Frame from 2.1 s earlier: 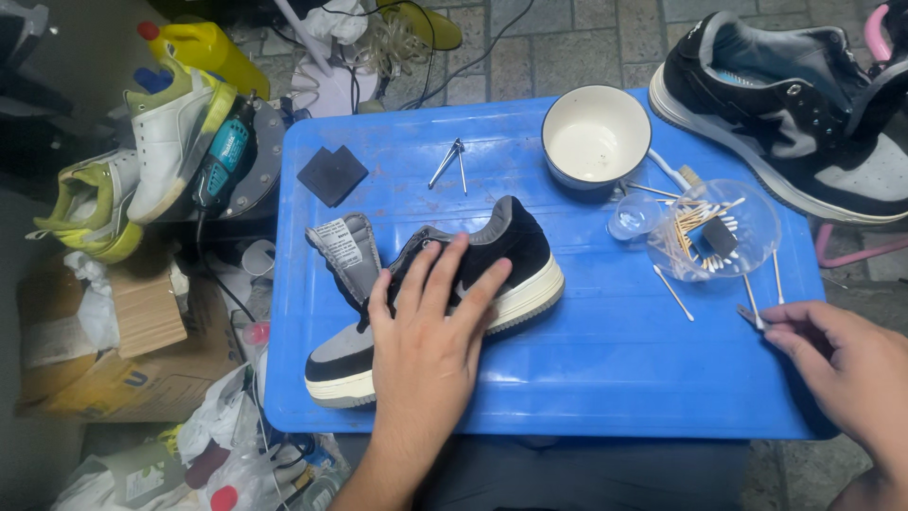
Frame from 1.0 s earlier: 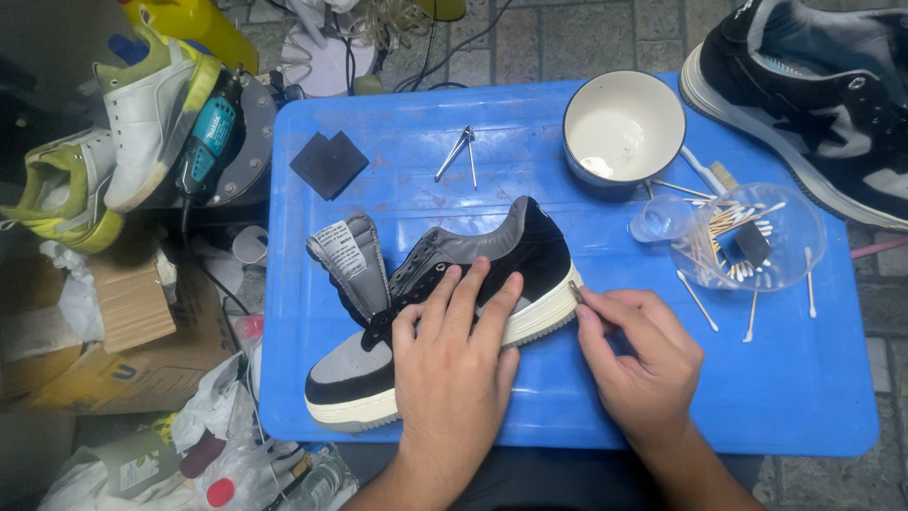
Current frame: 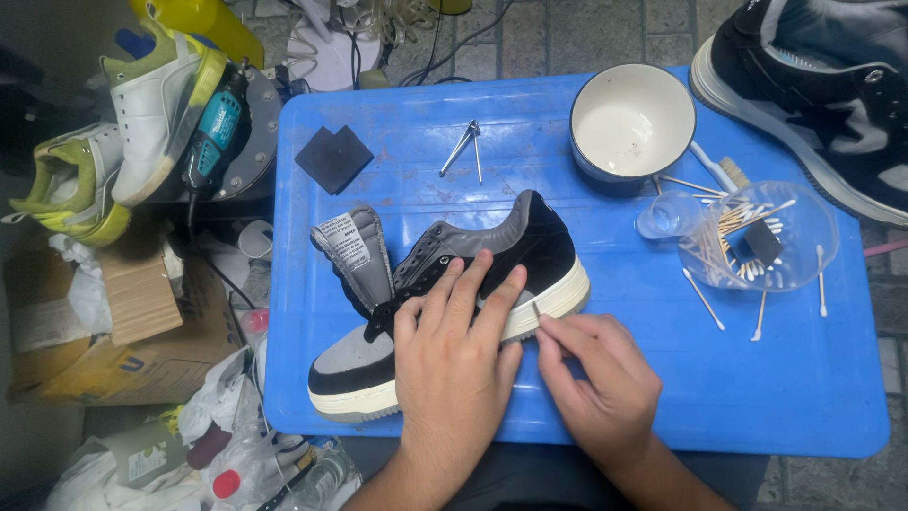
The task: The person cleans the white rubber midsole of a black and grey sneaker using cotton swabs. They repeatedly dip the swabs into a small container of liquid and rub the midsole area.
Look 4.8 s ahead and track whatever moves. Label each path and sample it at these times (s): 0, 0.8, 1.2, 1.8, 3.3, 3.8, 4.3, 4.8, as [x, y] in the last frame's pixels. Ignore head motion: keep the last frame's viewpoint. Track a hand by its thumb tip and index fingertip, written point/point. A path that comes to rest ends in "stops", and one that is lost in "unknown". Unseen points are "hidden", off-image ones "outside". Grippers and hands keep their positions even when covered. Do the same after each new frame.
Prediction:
small flat metal blade: [539, 315] [576, 300] [600, 287] [569, 300] hidden hidden hidden hidden
wooden cotton swab: hidden hidden hidden hidden hidden hidden [722, 222] [760, 217]
left hand: [512, 344]/[516, 267] [511, 344]/[516, 268] [512, 343]/[518, 272] [513, 343]/[520, 271] [518, 339]/[546, 292] [511, 334]/[519, 292] stops
right hand: [548, 332]/[556, 312] [580, 310]/[584, 296] [598, 297]/[604, 281] [572, 322]/[578, 303] [750, 227]/[763, 205] [742, 228]/[746, 208] [720, 233]/[719, 221] [739, 222]/[739, 210]

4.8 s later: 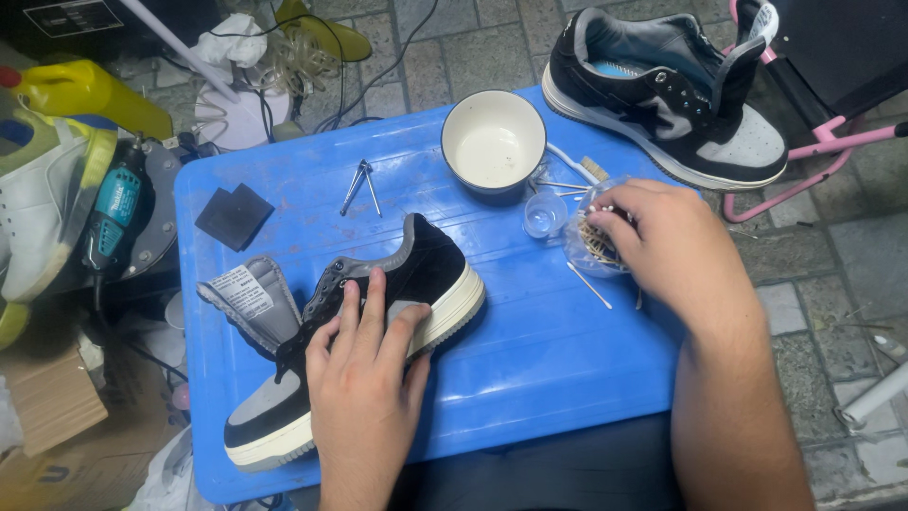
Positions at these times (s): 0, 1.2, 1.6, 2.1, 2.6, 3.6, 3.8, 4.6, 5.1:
wooden cotton swab: [610, 210] [639, 267] [631, 292] [575, 220] [555, 218] [522, 328] [538, 318] [509, 303] [508, 309]
left hand: [426, 353]/[417, 309] [430, 351]/[422, 307] [424, 353]/[408, 295] [425, 354]/[403, 282] [426, 352]/[400, 279] [437, 345]/[420, 272] [438, 345]/[417, 275] [440, 338]/[425, 276] [445, 343]/[427, 271]
right hand: [594, 216]/[595, 207] [659, 265]/[651, 258] [654, 286]/[653, 274] [556, 221]/[561, 211] [559, 223]/[563, 213] [538, 329]/[545, 330] [549, 324]/[549, 308] [502, 305]/[502, 293] [497, 308]/[495, 293]

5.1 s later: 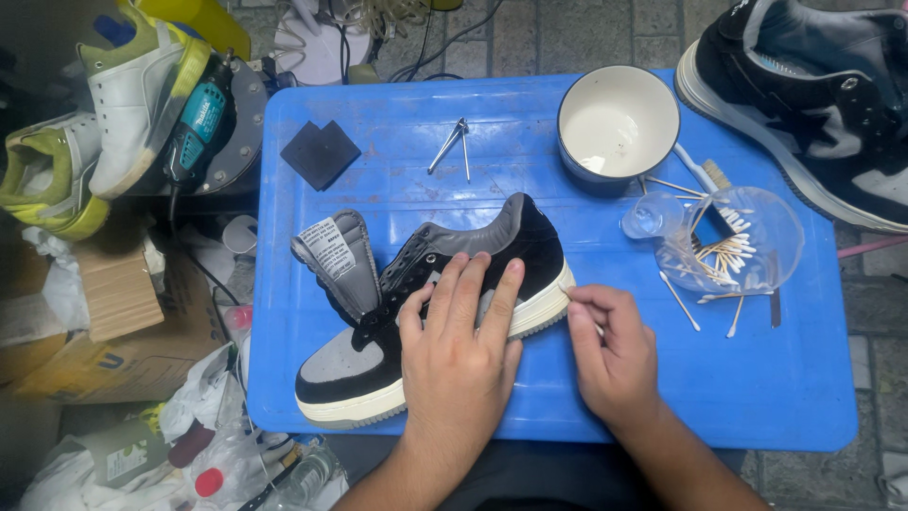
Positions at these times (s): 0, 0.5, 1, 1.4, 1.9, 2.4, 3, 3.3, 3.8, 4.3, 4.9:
black and grey sneaker: [443, 305] [444, 304] [445, 304] [443, 305] [442, 303] [442, 303] [431, 321] [433, 305] stops
wooden cotton swab: [586, 315] [588, 311] [588, 309] [586, 301] [582, 293] [576, 292] [571, 288] [570, 283] [581, 299] [579, 305] [573, 307]
left hand: [515, 341]/[515, 261] [515, 339]/[516, 261] [516, 342]/[517, 263] [515, 342]/[516, 261] [514, 340]/[516, 260] [512, 339]/[514, 255] [483, 333]/[515, 285] [476, 365]/[466, 285] [462, 356]/[461, 289] stops
right hand: [574, 311]/[574, 294] [576, 308]/[574, 291] [577, 308]/[574, 289] [581, 300]/[576, 284] [580, 295]/[575, 283] [576, 294]/[572, 282] [574, 288]/[570, 280] [573, 288]/[568, 276] [569, 292]/[570, 282] [559, 302]/[563, 291] [563, 299]/[565, 289]

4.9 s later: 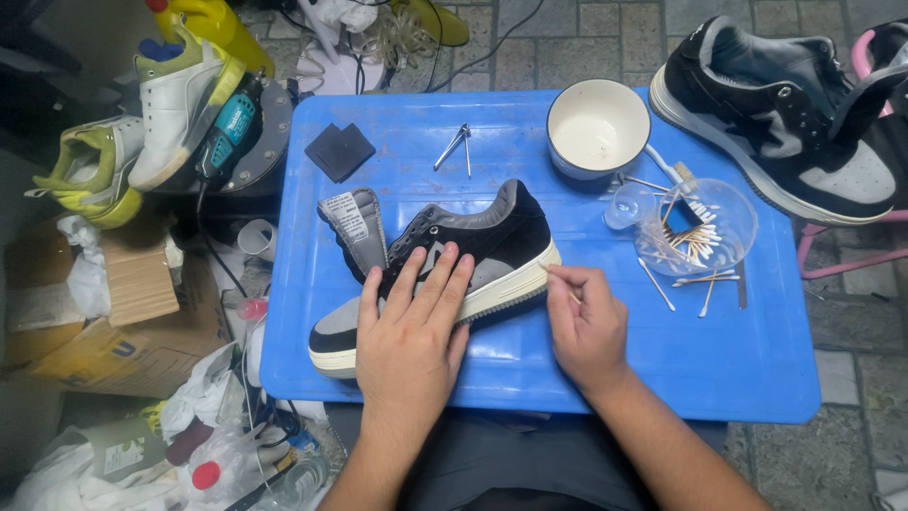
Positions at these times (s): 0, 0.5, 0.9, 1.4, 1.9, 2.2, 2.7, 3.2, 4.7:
wooden cotton swab: [566, 287] [573, 280] [577, 280] [578, 279] [572, 272] [561, 277] [562, 276] [572, 269] [572, 269]

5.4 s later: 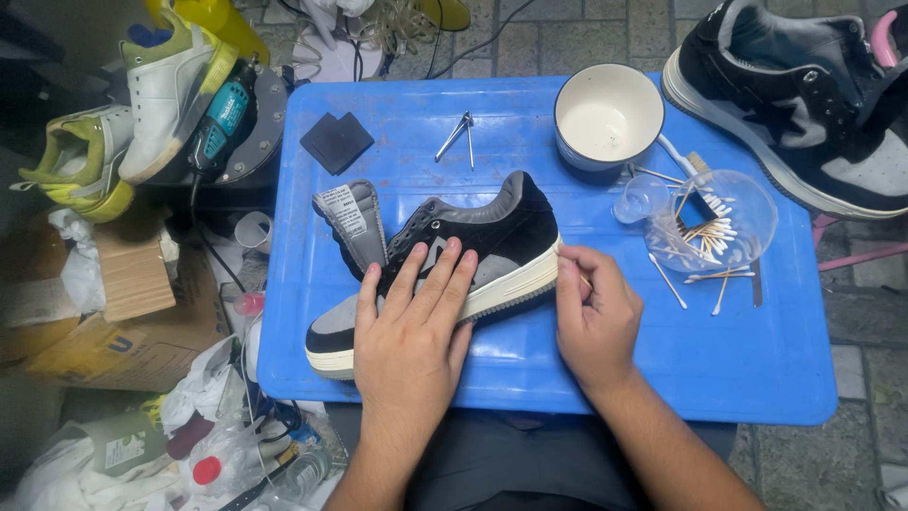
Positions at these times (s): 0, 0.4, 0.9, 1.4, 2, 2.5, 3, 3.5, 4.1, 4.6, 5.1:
black and grey sneaker: [440, 274] [440, 273] [440, 273] [440, 274] [441, 273] [448, 269] [457, 263] [454, 268] [453, 259] stops
wooden cotton swab: [577, 270] [582, 268] [579, 268] [573, 272] [578, 284] [684, 181] [654, 190] [671, 191] [579, 272] [555, 269] [553, 269]
left hand: [470, 326]/[469, 252] [469, 326]/[467, 252] [469, 328]/[467, 252] [468, 327]/[467, 252] [468, 328]/[466, 252] [455, 342]/[447, 278] [439, 356]/[429, 293] [440, 350]/[427, 286] [458, 340]/[458, 276] [459, 344]/[455, 266] [459, 341]/[460, 260]
right hand: [564, 265]/[564, 254] [567, 262]/[565, 252] [568, 264]/[567, 254] [564, 266]/[561, 255] [565, 271]/[564, 258] [681, 189]/[692, 188] [650, 202]/[661, 192] [674, 191]/[690, 186] [566, 273]/[564, 258] [549, 278]/[550, 259] [543, 267]/[543, 258]

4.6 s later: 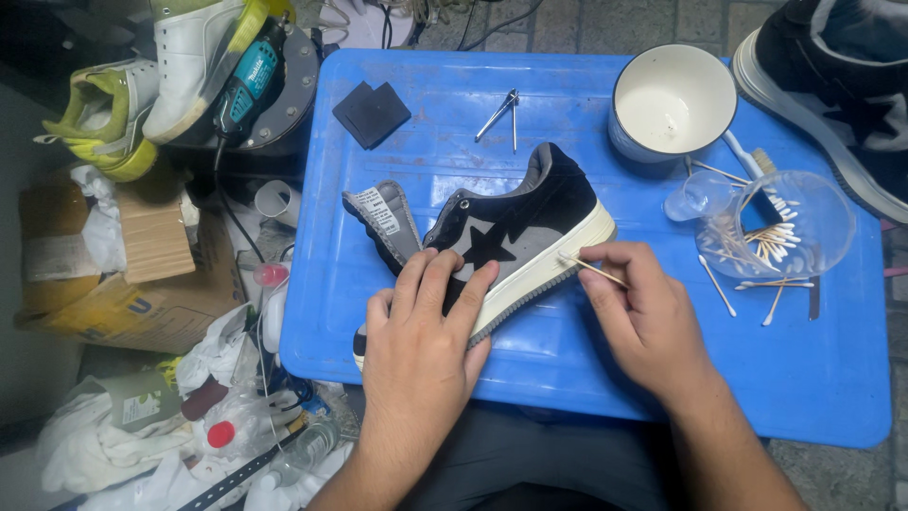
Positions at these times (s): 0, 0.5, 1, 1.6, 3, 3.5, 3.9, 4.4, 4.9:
wooden cotton swab: [594, 270] [593, 270] [590, 268] [539, 296] [559, 292] [522, 292] [532, 282] [514, 293] [517, 291]
right hand: [587, 279]/[590, 258] [583, 267]/[583, 257] [574, 263]/[577, 250] [533, 286]/[537, 273] [541, 281]/[547, 269] [525, 289]/[528, 277] [528, 287]/[530, 275] [521, 293]/[525, 281] [523, 295]/[527, 281]

